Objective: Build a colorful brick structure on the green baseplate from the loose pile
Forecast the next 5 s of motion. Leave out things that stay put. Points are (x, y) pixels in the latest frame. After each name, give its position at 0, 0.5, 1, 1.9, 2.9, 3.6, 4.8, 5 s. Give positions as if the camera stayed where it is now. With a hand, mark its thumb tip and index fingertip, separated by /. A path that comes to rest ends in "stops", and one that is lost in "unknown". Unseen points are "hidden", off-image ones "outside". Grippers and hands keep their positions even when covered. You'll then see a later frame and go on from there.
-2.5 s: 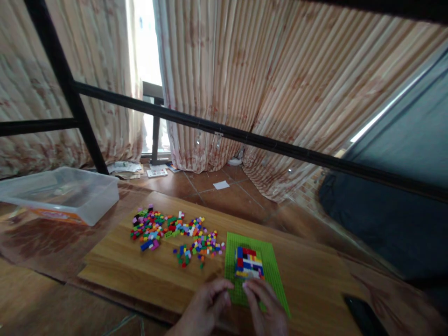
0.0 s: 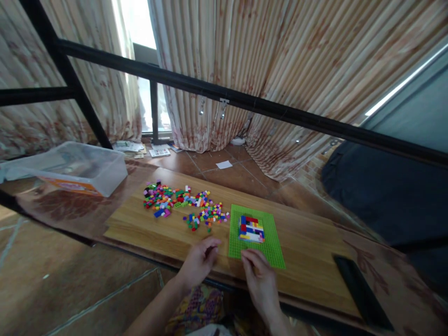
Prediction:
small magenta brick: hidden hidden (232, 245) (258, 237) (261, 238) (257, 236) (260, 236) hidden
left hand: (218, 248)/(223, 248) (188, 234)/(192, 231) stops
right hand: (246, 259)/(239, 254) (209, 230)/(204, 229) (234, 248)/(230, 247) (261, 241)/(258, 240) (263, 244)/(260, 241) (261, 242)/(257, 238) (263, 244)/(257, 241) (266, 247)/(260, 240)

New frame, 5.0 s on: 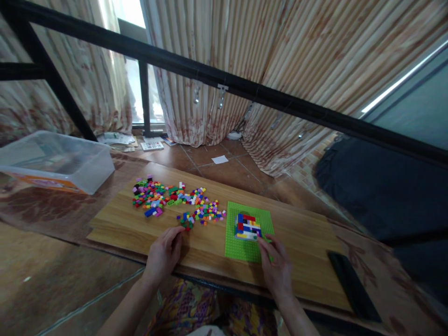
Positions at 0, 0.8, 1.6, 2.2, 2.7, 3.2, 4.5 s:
small dark brick: hidden (203, 223) (249, 242) (254, 237) (255, 236) hidden hidden
right hand: (264, 247)/(259, 240) (206, 226)/(203, 224) (250, 249)/(247, 244) (257, 241)/(254, 237) (258, 242)/(254, 239) (259, 243)/(255, 237) (227, 245)/(222, 246)

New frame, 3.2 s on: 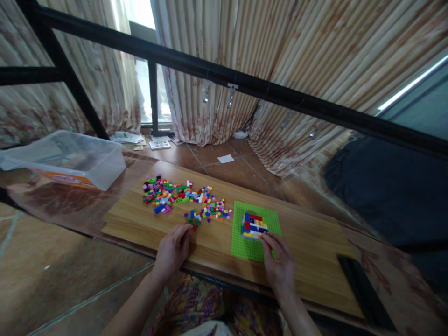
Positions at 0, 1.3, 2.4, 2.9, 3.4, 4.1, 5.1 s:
small orange brick: hidden (230, 240) (257, 234) (257, 235) (258, 237) (258, 237) hidden
right hand: (265, 242)/(260, 236) (232, 242)/(227, 243) (260, 238)/(257, 236) (260, 242)/(257, 236) (262, 245)/(260, 235) (205, 233)/(200, 228) (250, 244)/(247, 241)

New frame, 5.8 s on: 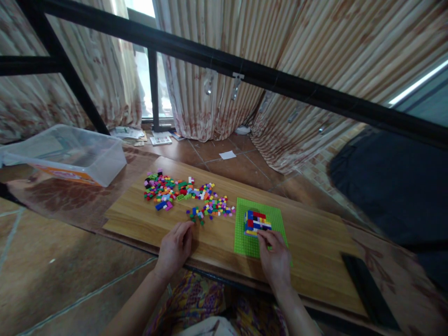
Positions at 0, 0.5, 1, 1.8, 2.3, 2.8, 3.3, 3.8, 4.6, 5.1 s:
small purple brick: hidden hidden hidden hidden (212, 220) (229, 236) (258, 232) stops
right hand: (261, 236)/(258, 232) (262, 238)/(258, 234) (262, 240)/(258, 234) (215, 225)/(209, 220) (212, 222)/(207, 222) (233, 239)/(231, 233) (262, 237)/(257, 231) (257, 233)/(253, 222) (258, 231)/(253, 218) (259, 234)/(256, 227)

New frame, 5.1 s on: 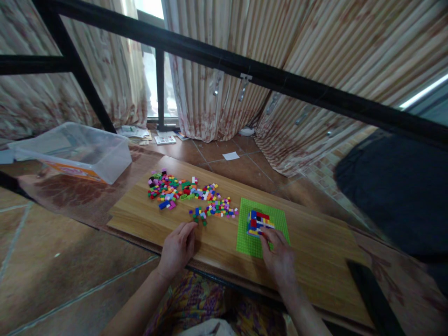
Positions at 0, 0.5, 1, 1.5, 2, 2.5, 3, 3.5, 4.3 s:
small toy brick: hidden hidden hidden hidden hidden hidden (209, 225) (254, 237) (260, 232)
right hand: (262, 236)/(260, 229) (264, 241)/(259, 233) (264, 240)/(257, 232) (264, 241)/(258, 233) (264, 240)/(258, 232) (217, 232)/(213, 226) (212, 229)/(206, 227) (258, 244)/(252, 237) (262, 239)/(260, 234)

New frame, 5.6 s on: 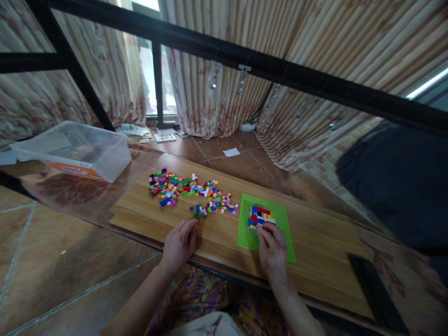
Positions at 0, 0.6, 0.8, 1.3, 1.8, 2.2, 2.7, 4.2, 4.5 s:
small light blue brick: hidden hidden hidden (202, 213) (206, 227) (209, 233) (197, 231) (253, 225) (253, 223)
left hand: (195, 229)/(200, 224) (194, 229)/(200, 224) (194, 229)/(200, 223) (193, 230)/(199, 224) (201, 227)/(204, 225) (210, 233)/(212, 233) (202, 230)/(201, 231) (245, 242)/(252, 226) (246, 241)/(251, 225)
right hand: (261, 234)/(256, 227) (260, 234)/(255, 228) (234, 233)/(228, 228) (203, 216)/(200, 213) (210, 231)/(205, 219) (212, 237)/(211, 227) (219, 232)/(215, 233) (257, 226)/(253, 225) (260, 224)/(255, 225)

